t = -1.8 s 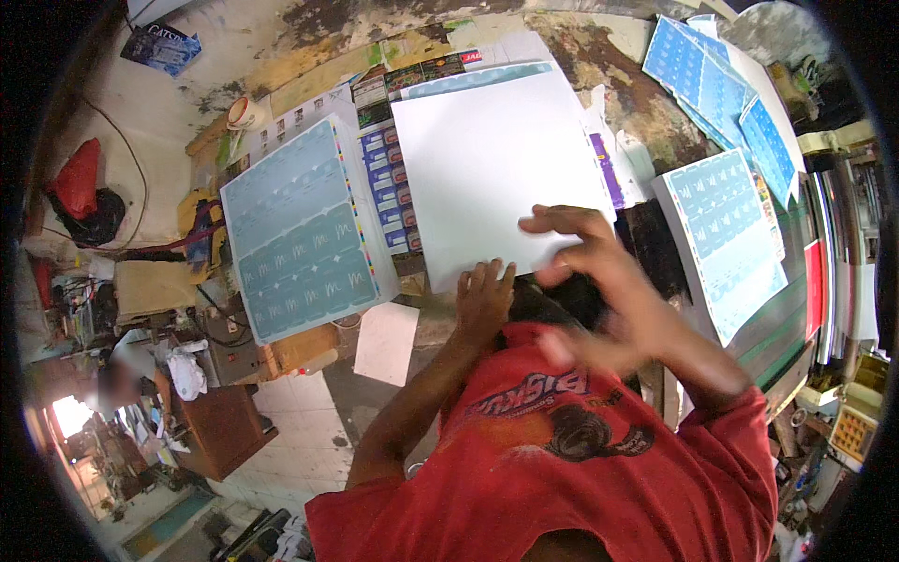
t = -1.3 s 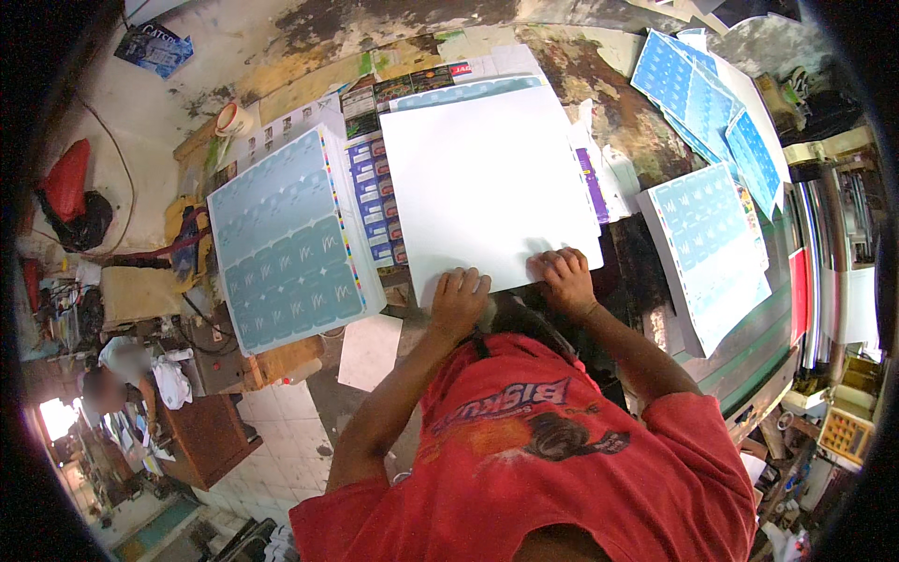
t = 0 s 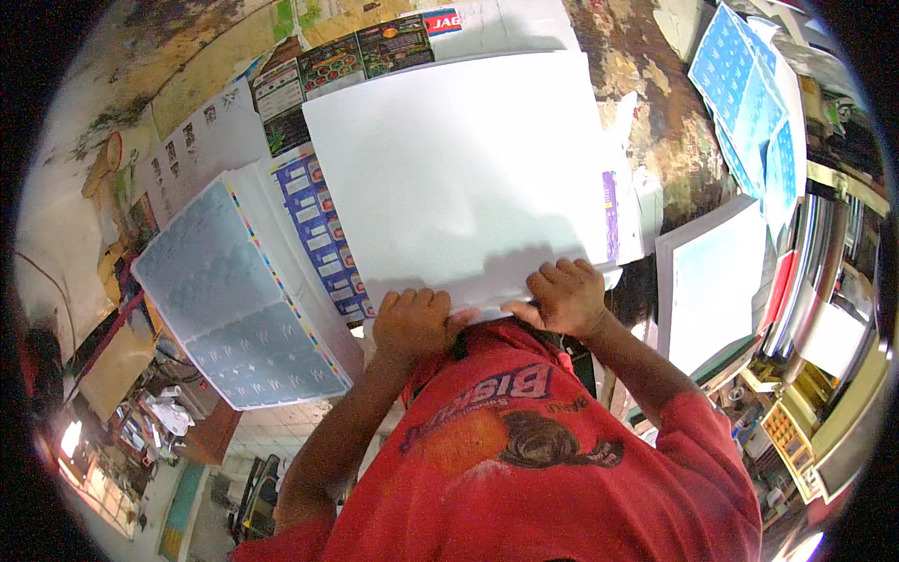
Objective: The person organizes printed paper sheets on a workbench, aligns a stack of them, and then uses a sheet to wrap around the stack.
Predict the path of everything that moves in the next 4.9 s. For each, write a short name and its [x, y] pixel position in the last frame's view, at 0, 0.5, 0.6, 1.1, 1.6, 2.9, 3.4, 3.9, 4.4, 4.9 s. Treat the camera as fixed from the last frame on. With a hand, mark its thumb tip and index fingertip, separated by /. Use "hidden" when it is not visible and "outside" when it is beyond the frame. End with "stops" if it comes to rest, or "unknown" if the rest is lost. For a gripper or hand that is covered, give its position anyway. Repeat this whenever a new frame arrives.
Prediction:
stack of teal printed sheets with white backs: [461, 183] [458, 159] [462, 160] [499, 386] [469, 222] [471, 211] [449, 214] [545, 225] [539, 263] [694, 303]
left hand: [471, 310]/[436, 310] [462, 272]/[428, 281] [460, 266]/[427, 275] [404, 238]/[300, 284] [327, 110]/[328, 128] [359, 132]/[316, 106] [478, 319]/[461, 308] [386, 373]/[348, 342] [380, 321]/[364, 287] [616, 196]/[569, 166]
right hand: [508, 305]/[544, 291] [501, 260]/[534, 253] [499, 259]/[536, 253] [641, 268]/[679, 203] [556, 91]/[563, 91] [538, 113]/[537, 88] [423, 102]/[417, 83] [712, 116]/[695, 72] [633, 214]/[639, 158] [713, 309]/[693, 300]

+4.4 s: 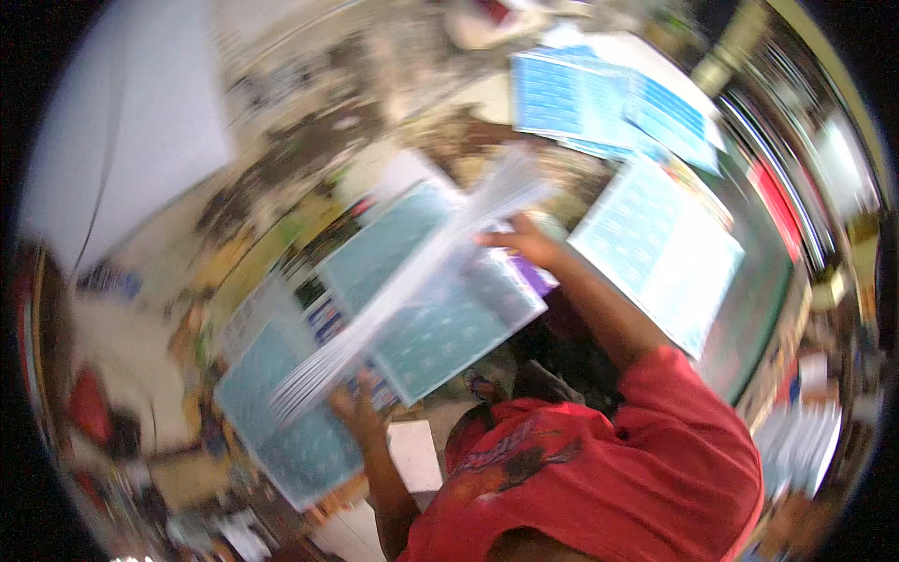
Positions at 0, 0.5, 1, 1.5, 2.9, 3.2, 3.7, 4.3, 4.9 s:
stack of teal printed sheets with white backs: [414, 288] [547, 266] [658, 270] [659, 255] stops
stack of teal printed sheets with white backs: [442, 323] [442, 323] [442, 323] [442, 323] [422, 291] [423, 293] [432, 311] [426, 308] [416, 295]
left hand: [363, 374]/[359, 367] [457, 235]/[438, 241] [634, 204]/[602, 186] [572, 280]/[576, 224] [409, 393]/[400, 392] [402, 392]/[399, 390] [402, 410]/[401, 405] [466, 383]/[455, 372] [453, 370]/[433, 364]
right hand: [483, 239]/[498, 209] [640, 256]/[636, 269] [718, 299]/[707, 314] [743, 281]/[752, 245] [535, 300]/[544, 292] [533, 292]/[534, 291] [546, 325]/[546, 317] [534, 328]/[554, 302] [476, 358]/[474, 339]

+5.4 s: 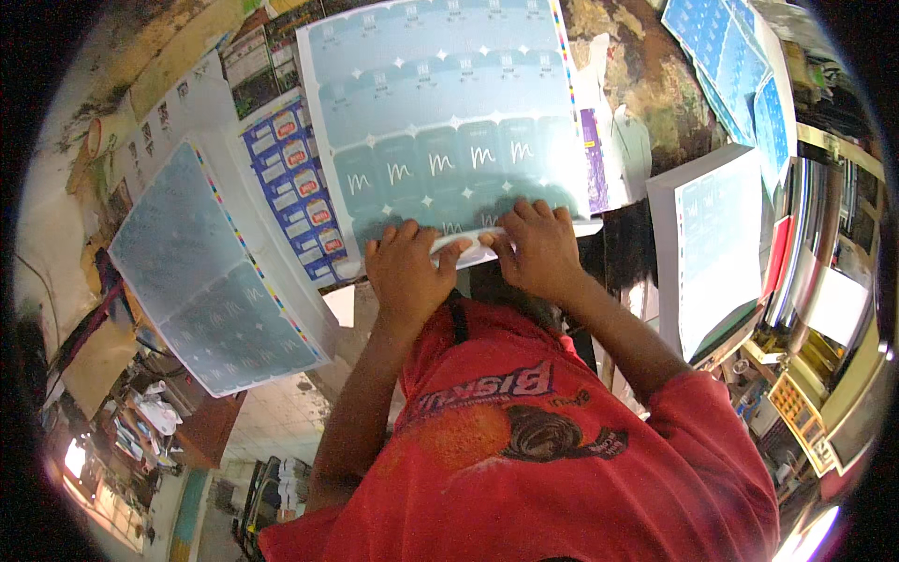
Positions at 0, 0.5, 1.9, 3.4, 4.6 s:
stack of teal printed sheets with white backs: [447, 119] [453, 150] [446, 127] [444, 152] [427, 94]
left hand: [461, 246]/[434, 242] [450, 287]/[420, 258] [338, 90]/[329, 91] [454, 286]/[447, 264] [438, 223]/[402, 231]
right hand: [492, 240]/[509, 229] [507, 273]/[526, 233] [515, 41]/[507, 36] [521, 284]/[518, 253] [494, 209]/[527, 197]

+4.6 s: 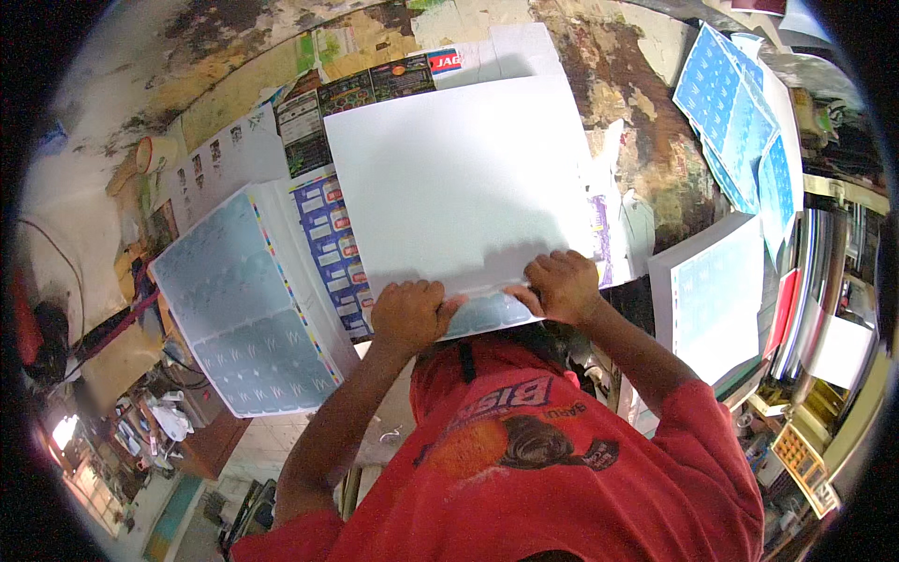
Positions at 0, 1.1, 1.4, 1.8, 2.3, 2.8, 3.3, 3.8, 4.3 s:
stack of teal printed sheets with white backs: [461, 190] [457, 296] [463, 240] [465, 229] [472, 222] [461, 212] [463, 234] [468, 260] [737, 322]
left hand: [463, 300]/[431, 302] [391, 222]/[299, 283] [410, 122]/[377, 153] [336, 152]/[345, 155] [394, 164]/[377, 144] [387, 175]/[366, 145] [417, 347]/[393, 345] [422, 342]/[413, 316] [766, 247]/[762, 226]
right hand: [511, 290]/[540, 280] [600, 204]/[644, 178] [463, 109]/[499, 121] [538, 110]/[526, 120] [510, 141]/[507, 114] [524, 158]/[518, 104] [462, 123]/[491, 113] [520, 166]/[546, 156] [746, 385]/[728, 385]

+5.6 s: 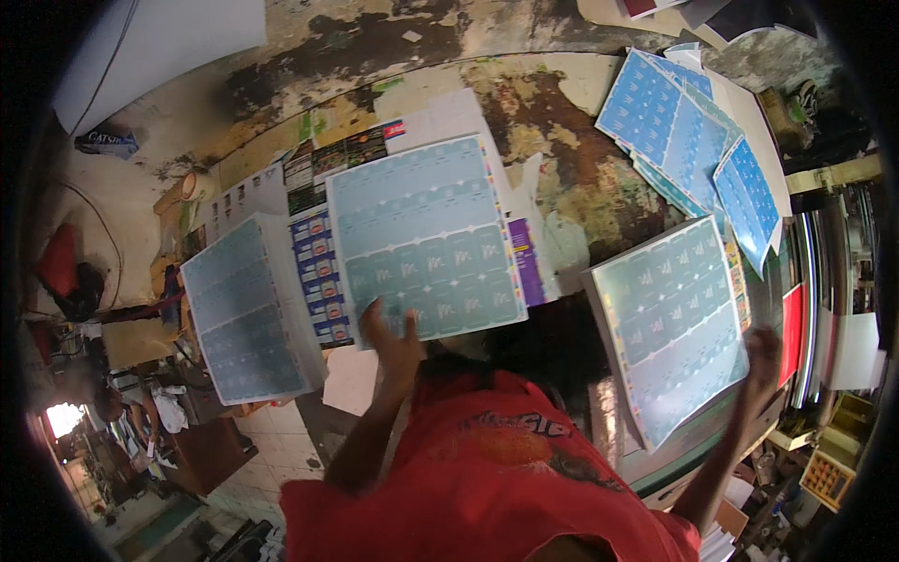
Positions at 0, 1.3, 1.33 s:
left hand: [411, 312]/[377, 300] [422, 335]/[420, 319] [420, 334]/[415, 318]
right hand: [754, 345]/[761, 326] [470, 326]/[466, 304] [465, 325]/[462, 306]

